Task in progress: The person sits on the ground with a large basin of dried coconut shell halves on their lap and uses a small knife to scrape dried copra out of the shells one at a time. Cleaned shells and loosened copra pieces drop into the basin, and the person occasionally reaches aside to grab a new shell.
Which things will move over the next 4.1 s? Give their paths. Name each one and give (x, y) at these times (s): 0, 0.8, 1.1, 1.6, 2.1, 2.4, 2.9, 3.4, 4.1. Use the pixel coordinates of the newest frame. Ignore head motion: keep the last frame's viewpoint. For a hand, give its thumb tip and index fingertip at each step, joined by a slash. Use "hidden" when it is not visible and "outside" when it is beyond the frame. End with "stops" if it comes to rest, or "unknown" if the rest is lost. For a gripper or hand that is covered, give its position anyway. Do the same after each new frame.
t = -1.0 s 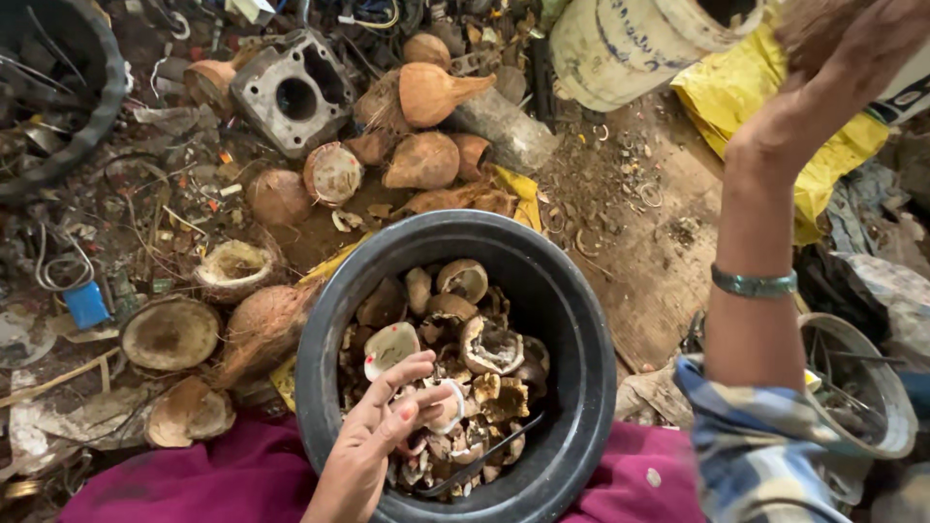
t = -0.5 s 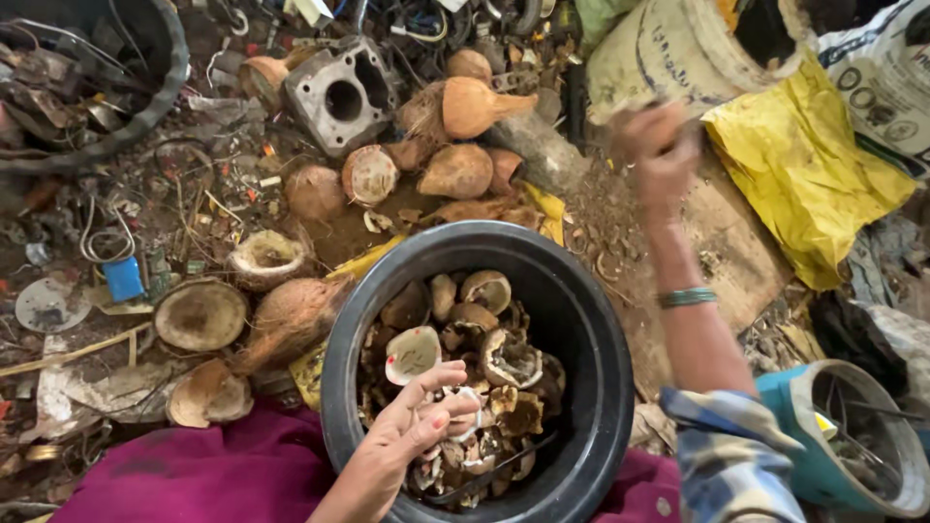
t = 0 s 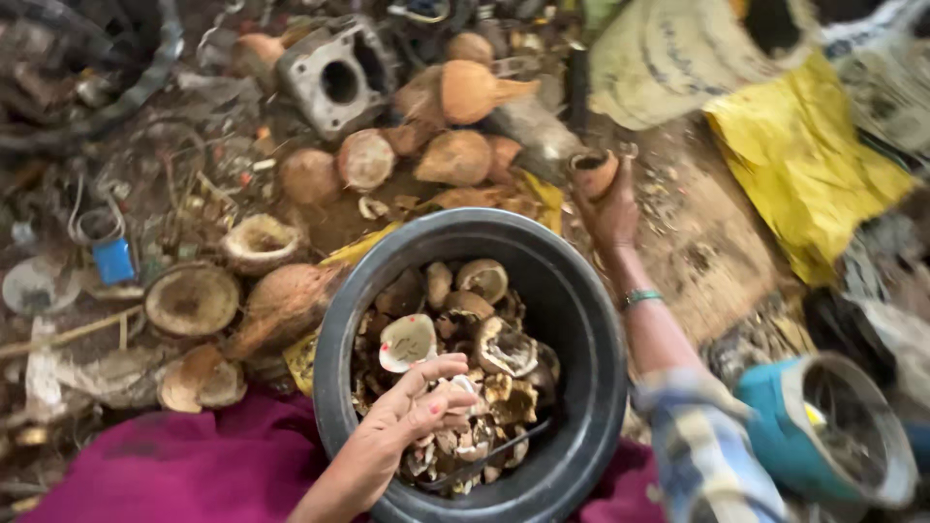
brown coconut shell with open top: (594, 174) (694, 151) (858, 65) (798, 76) (601, 177) (622, 217) (546, 402) (528, 401) (527, 427)
left hand: (440, 403)/(462, 371) (435, 400)/(461, 371) (439, 402)/(467, 380) (439, 406)/(469, 381) (445, 413)/(474, 386) (446, 406)/(475, 384) (466, 437)/(461, 395) (527, 463)/(513, 442) (551, 513)/(542, 492)
right hand: (583, 182)/(631, 145) (761, 131)/(711, 110) (800, 96)/(854, 69) (779, 87)/(825, 58) (598, 181)/(615, 155) (679, 201)/(632, 181) (610, 399)/(548, 340) (545, 388)/(490, 334) (545, 418)/(500, 344)

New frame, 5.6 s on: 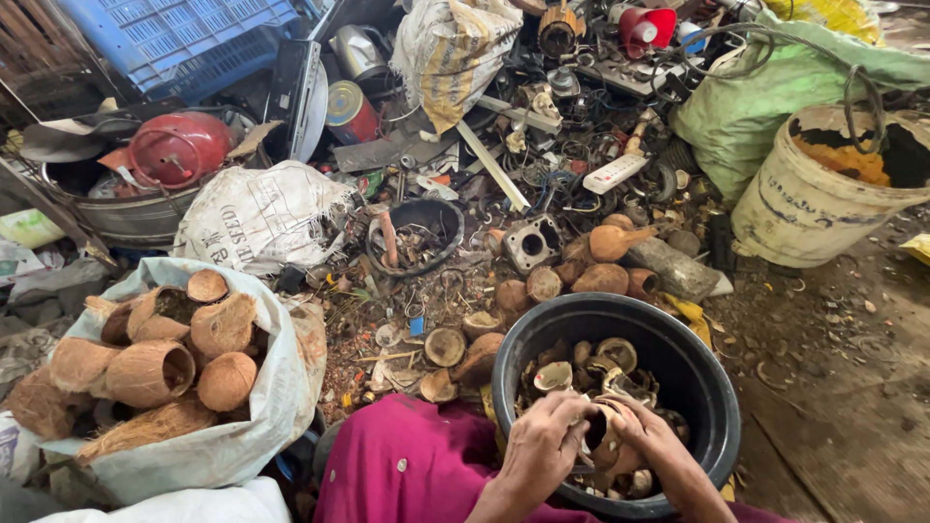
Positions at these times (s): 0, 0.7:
left hand: (589, 428)/(590, 408) (573, 439)/(590, 414)
right hand: (614, 418)/(597, 400) (599, 435)/(591, 410)

